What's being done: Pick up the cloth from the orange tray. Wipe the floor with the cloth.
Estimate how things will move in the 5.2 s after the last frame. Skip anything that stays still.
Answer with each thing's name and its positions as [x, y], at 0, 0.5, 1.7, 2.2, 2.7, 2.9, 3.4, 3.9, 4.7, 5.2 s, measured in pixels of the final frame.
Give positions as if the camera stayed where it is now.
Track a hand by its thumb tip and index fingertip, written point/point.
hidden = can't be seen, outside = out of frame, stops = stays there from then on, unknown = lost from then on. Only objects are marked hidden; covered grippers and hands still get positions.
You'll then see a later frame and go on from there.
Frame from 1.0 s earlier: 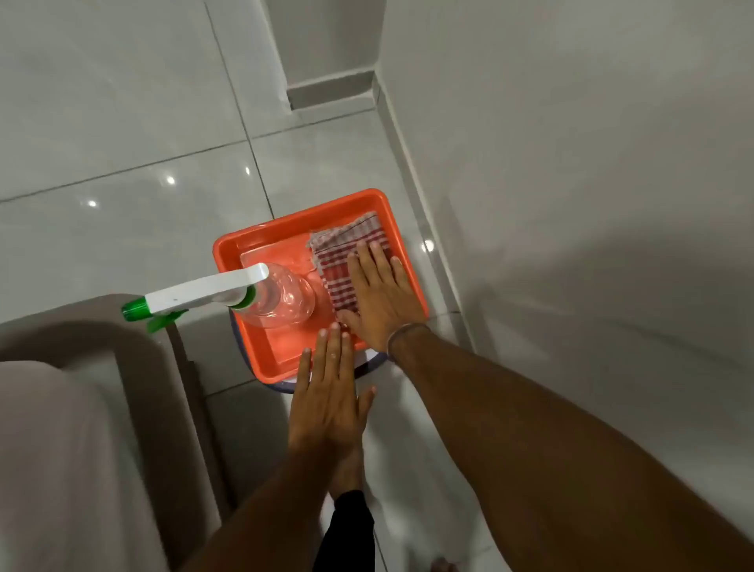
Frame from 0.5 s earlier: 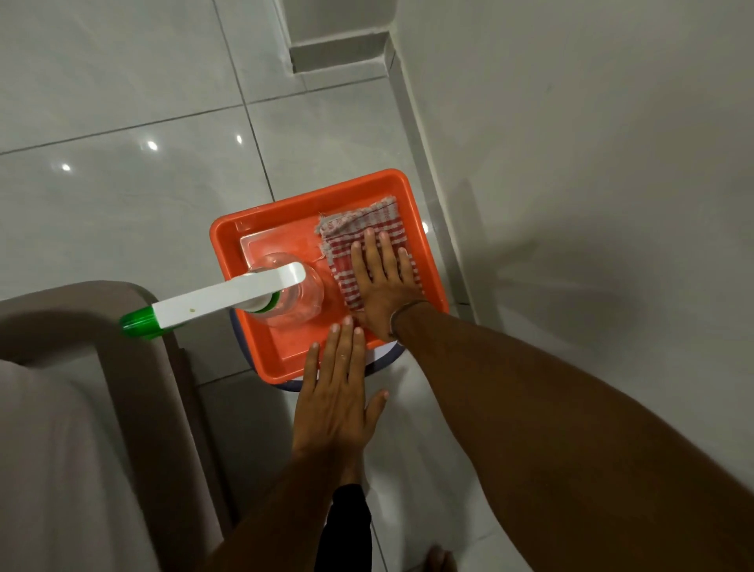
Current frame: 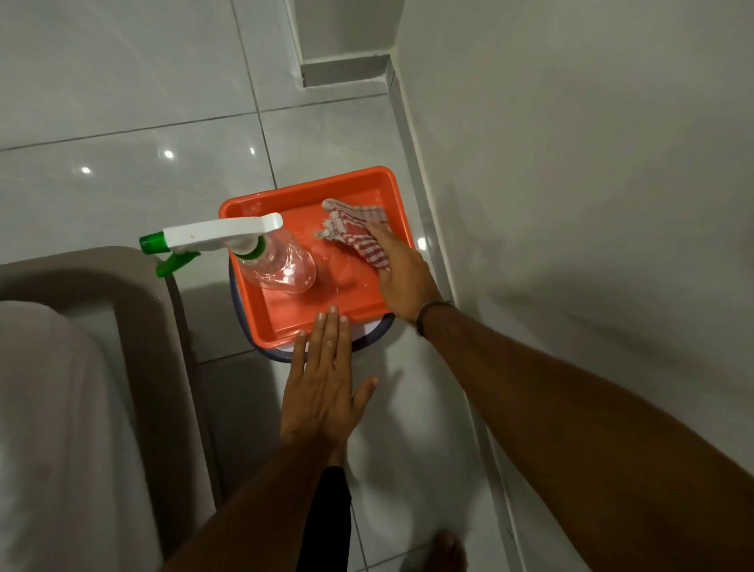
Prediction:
red and white checked cloth: [360, 233] [471, 385] [428, 409] [439, 381] [445, 393] [453, 426] [464, 472] [442, 380] [443, 392] [471, 497]
left hand: [373, 370]/[338, 319] [444, 523]/[398, 456] [396, 440]/[375, 410] [391, 440]/[374, 411] stops
right hand: [373, 265]/[372, 222] [484, 417]/[475, 380] [406, 431]/[420, 396] [420, 394]/[434, 363] [431, 404]/[441, 379] [443, 443]/[451, 418] [449, 483]/[459, 456] [431, 396]/[439, 372] [431, 404]/[441, 380] [457, 510]/[464, 482]

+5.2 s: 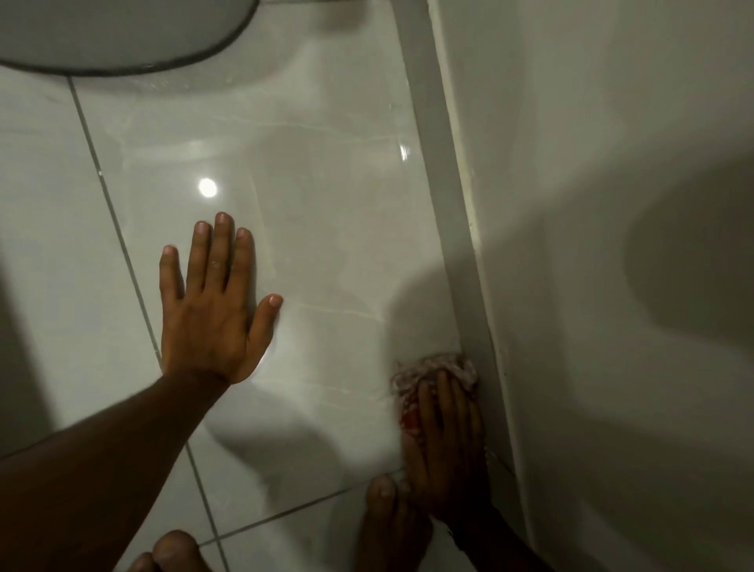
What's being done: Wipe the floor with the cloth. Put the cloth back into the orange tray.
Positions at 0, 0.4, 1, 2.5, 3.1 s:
red and white checked cloth: [436, 403] [386, 171] [394, 218] hidden hidden
right hand: [408, 427]/[424, 377] [359, 192]/[380, 140] [375, 243]/[387, 193] unknown

